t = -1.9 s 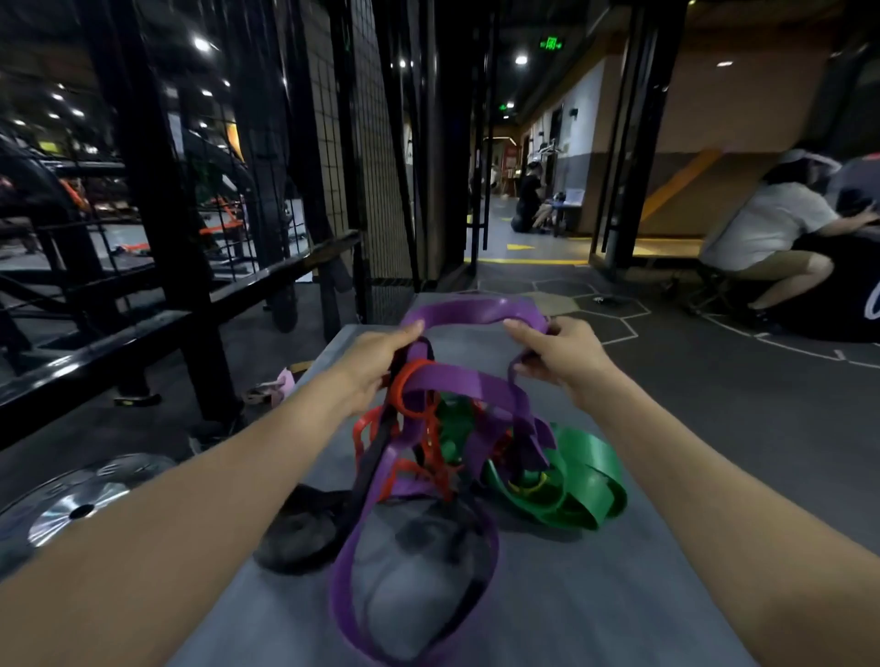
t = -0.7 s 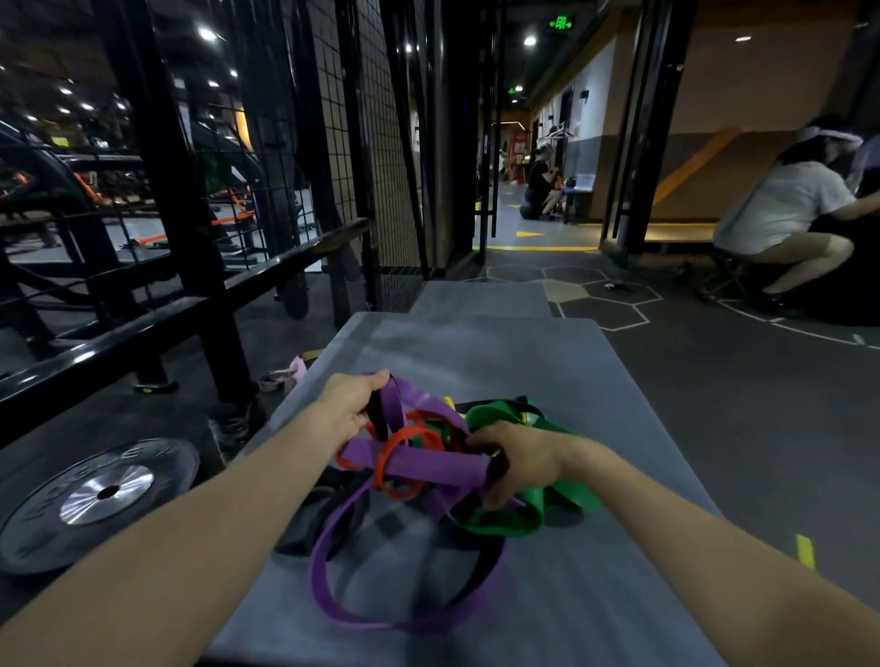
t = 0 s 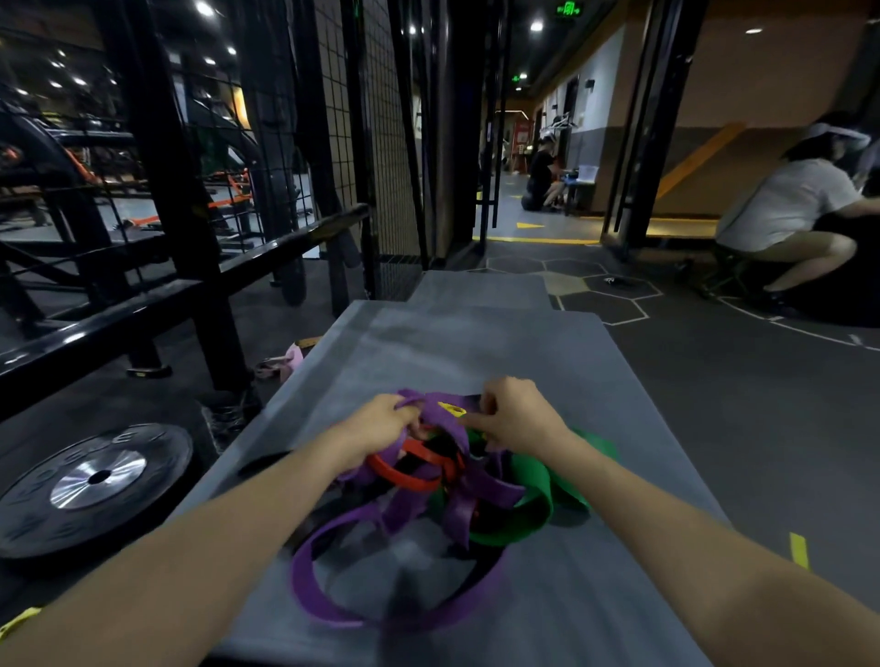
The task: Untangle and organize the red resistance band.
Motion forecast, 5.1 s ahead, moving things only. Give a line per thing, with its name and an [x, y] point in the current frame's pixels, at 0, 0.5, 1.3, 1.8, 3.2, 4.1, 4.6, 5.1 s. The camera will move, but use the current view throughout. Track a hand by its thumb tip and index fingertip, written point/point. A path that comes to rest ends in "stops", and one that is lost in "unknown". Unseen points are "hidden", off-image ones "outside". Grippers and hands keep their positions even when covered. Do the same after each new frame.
red resistance band: [410, 465] [377, 464] [379, 498] [370, 468] [404, 490] [410, 424] [401, 389] [381, 447]
purple resistance band: [426, 495] [412, 499] [413, 546] [435, 483] [487, 388] [548, 390] [536, 379] [474, 482]
black resistance band: [275, 474] [275, 474] [275, 474] [275, 474] [275, 474] [361, 519] [324, 470] [334, 523]
left hand: [413, 413]/[420, 433] [407, 408]/[393, 421] [381, 424]/[393, 467] [372, 401]/[343, 424] [507, 250]/[506, 251] [418, 393]/[418, 379] [343, 317]/[362, 323] [318, 411]/[350, 412]
right hand: [458, 416]/[490, 414] [483, 462]/[446, 440] [448, 474]/[457, 448] [511, 341]/[508, 339] [465, 349]/[487, 362] [606, 227]/[606, 252] [657, 252]/[645, 282] [564, 475]/[589, 465]

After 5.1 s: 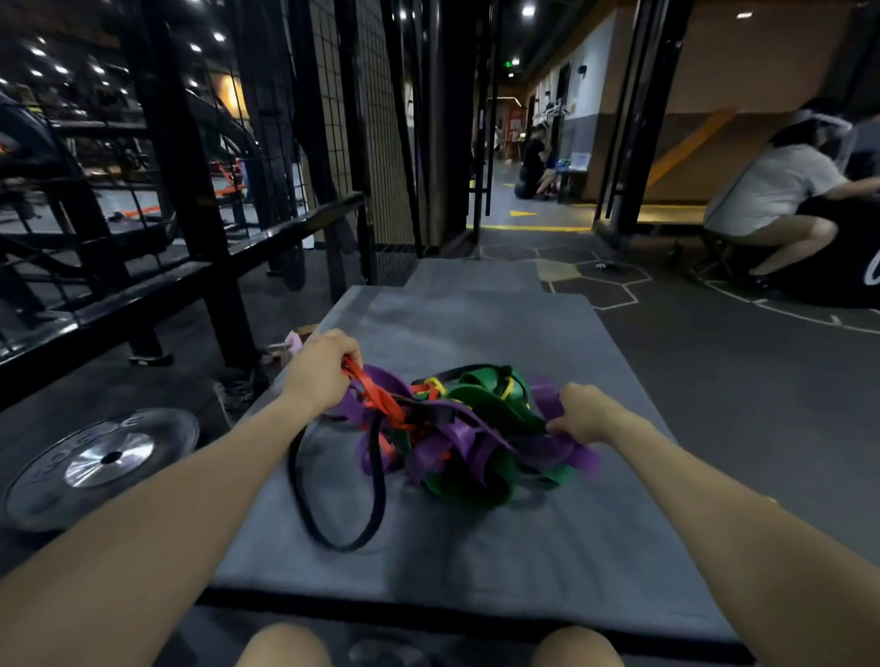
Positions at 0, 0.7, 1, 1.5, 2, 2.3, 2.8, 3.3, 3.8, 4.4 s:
red resistance band: [385, 402] [354, 442] [360, 440] [365, 448] [372, 448] [372, 448] [368, 437] [355, 433] [343, 456] [372, 310]
purple resistance band: [467, 437] [415, 441] [462, 433] [463, 460] [399, 465] [431, 461] [465, 442] [442, 444] [396, 435] [506, 378]
black resistance band: [344, 474] [317, 462] [317, 462] [317, 462] [317, 462] [317, 462] [317, 462] [317, 462] [317, 462] [321, 388]
left hand: [327, 375]/[356, 375] [325, 469]/[345, 462] [321, 474]/[342, 467] [366, 495]/[373, 469] [334, 472]/[336, 458] [412, 476]/[413, 504] [333, 421]/[330, 426] [331, 403]/[351, 424] [352, 418]/[348, 438] [383, 210]/[362, 257]
right hand: [547, 428]/[570, 420] [401, 443]/[415, 420] [488, 332]/[495, 339] [482, 425]/[478, 422] [422, 497]/[421, 471] [472, 478]/[470, 457] [497, 386]/[492, 385] [509, 443]/[504, 409] [381, 462]/[404, 414] [447, 247]/[484, 267]

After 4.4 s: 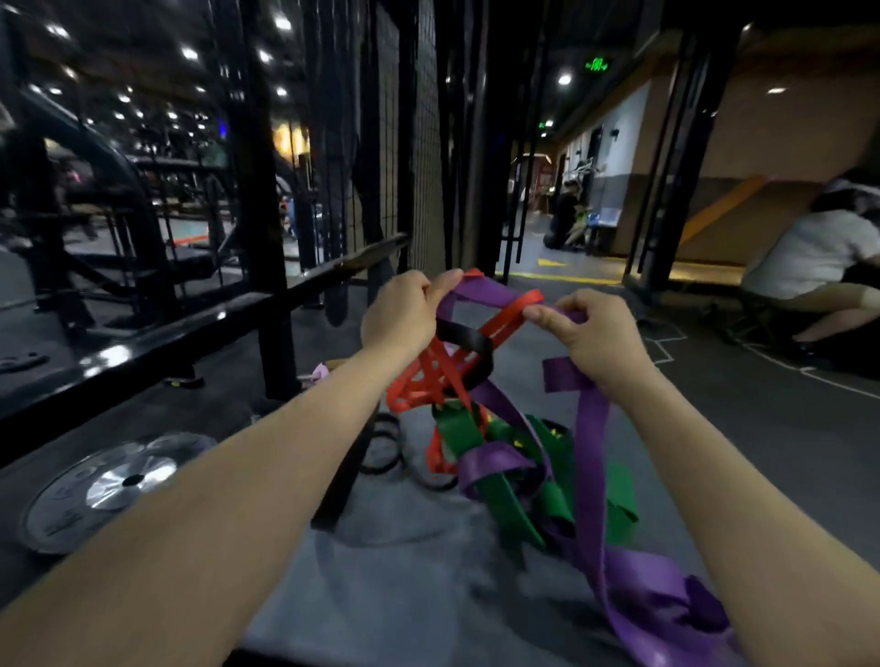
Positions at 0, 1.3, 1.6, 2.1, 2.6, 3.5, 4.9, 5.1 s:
red resistance band: [447, 364] [443, 383] [437, 368] [452, 337] [446, 389] [440, 311] [455, 342] [456, 316]
purple resistance band: [577, 447] [535, 395] [529, 364] [481, 400] [461, 414] [428, 414] [428, 446] [438, 419]
black resistance band: [378, 440] [377, 457] [378, 452] [371, 483] stops
left hand: [456, 263]/[430, 307] [435, 291]/[419, 324] [441, 257]/[442, 287] [367, 270]/[363, 311] [398, 277]/[392, 310] [372, 282]/[369, 315] [377, 388]/[365, 396] [377, 313]/[352, 316]
right hand: [522, 304]/[553, 326] [495, 348]/[509, 338] [485, 315]/[480, 331] [607, 238]/[621, 183] [526, 335]/[525, 304] [516, 205]/[522, 217] [527, 224]/[528, 232] [544, 199]/[540, 214]

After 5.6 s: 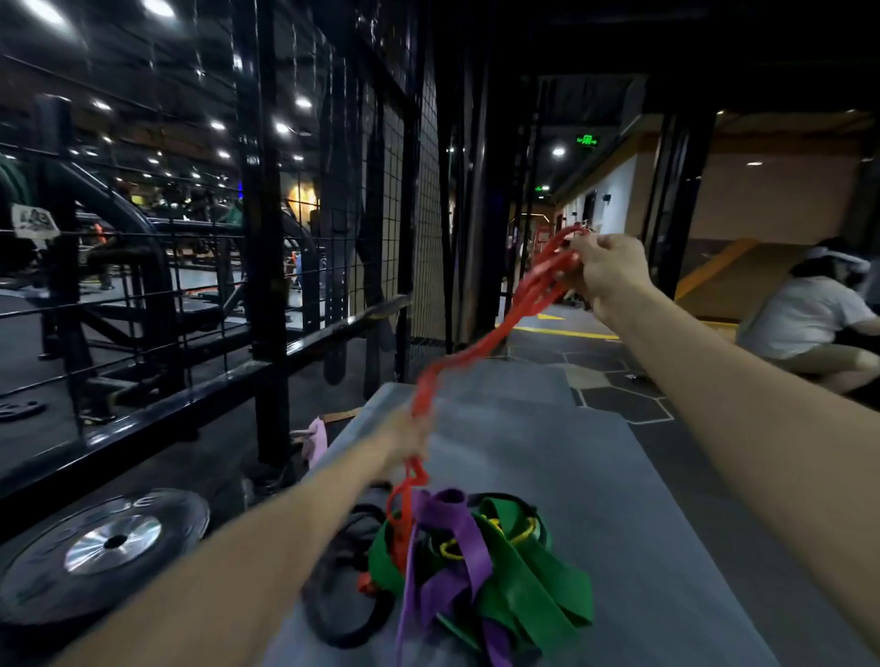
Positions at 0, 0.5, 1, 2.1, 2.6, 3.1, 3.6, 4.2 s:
red resistance band: [481, 344] [426, 327] [493, 376] [617, 481] [622, 430] [567, 433] [580, 405] [580, 471]
green resistance band: [520, 575] [520, 575] [520, 575] [542, 578] [535, 574] stops
left hand: [441, 406]/[432, 429] [432, 225]/[439, 230] [434, 413]/[443, 407] [381, 515]/[376, 504] [513, 563]/[511, 522] [469, 407]/[479, 407] [554, 386]/[562, 380] [544, 483]/[538, 481]
right hand: [572, 243]/[569, 251] [416, 381]/[410, 369] [514, 343]/[506, 346] [630, 418]/[634, 420] [643, 374]/[643, 388] [608, 390]/[607, 399] [597, 382]/[602, 382] [590, 487]/[580, 467]

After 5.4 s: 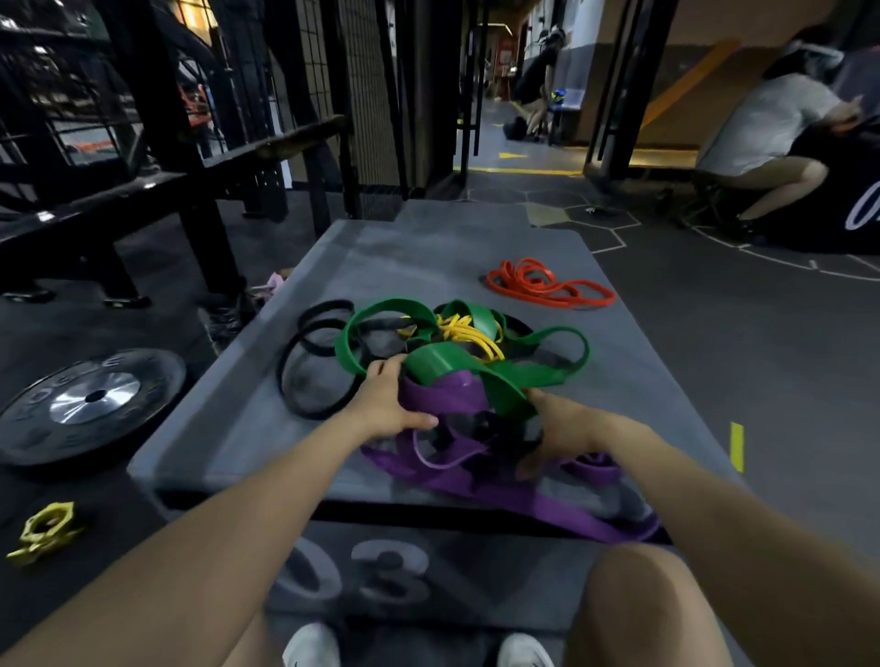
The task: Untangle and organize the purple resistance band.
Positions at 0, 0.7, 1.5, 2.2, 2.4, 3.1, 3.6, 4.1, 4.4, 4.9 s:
purple resistance band: [461, 440] [421, 338] [429, 421] [400, 389] [390, 383] [334, 406] [320, 400] [314, 405] [333, 384] [363, 375]
green resistance band: [461, 355] [458, 307] [444, 343] [447, 345] [439, 343] [441, 340] [420, 336] [412, 331] [438, 304] [439, 324]
left hand: [438, 422]/[405, 359] [313, 267]/[304, 256] [405, 388]/[391, 387] [339, 353]/[358, 336] [299, 320]/[317, 301] [348, 438]/[328, 396] [357, 426]/[371, 379] [329, 390]/[361, 364] [290, 359]/[318, 329] [305, 372]/[328, 369]
right hand: [513, 475]/[520, 392] [498, 283]/[507, 291] [470, 363]/[484, 341] [456, 343]/[463, 326] [461, 333]/[471, 318] [393, 383]/[393, 347] [416, 391]/[388, 390] [406, 299]/[420, 301] [457, 271]/[477, 288] [459, 310]/[468, 317]

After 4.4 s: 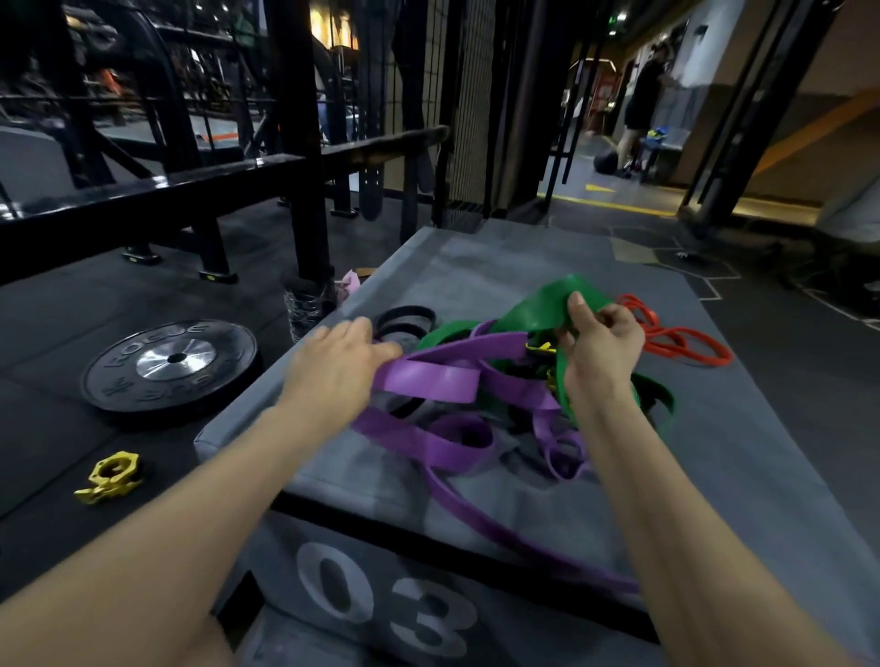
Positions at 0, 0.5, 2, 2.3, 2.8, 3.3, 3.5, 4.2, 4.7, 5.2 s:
purple resistance band: [461, 413] [466, 415] [459, 417] [465, 417] [466, 425] [461, 424] [486, 401] [591, 305] [545, 309] [575, 310]
green resistance band: [550, 330] [541, 353] [540, 337] [541, 330] [580, 347] stops
left hand: [376, 362]/[409, 335] [386, 379]/[407, 379] [417, 316]/[413, 320] [413, 310]/[402, 316] [404, 309]/[426, 309] [437, 291]/[439, 312] [460, 245]/[481, 258] [609, 236]/[595, 245] [561, 145]/[565, 164] [564, 77]/[580, 170]
right hand: [574, 297]/[599, 319] [562, 340]/[570, 350] [553, 327]/[558, 340] [540, 326]/[564, 328] [512, 402]/[497, 401] [465, 428]/[489, 394] [476, 377]/[520, 378] [634, 119]/[632, 132] [558, 238]/[569, 232] [559, 246]/[598, 241]

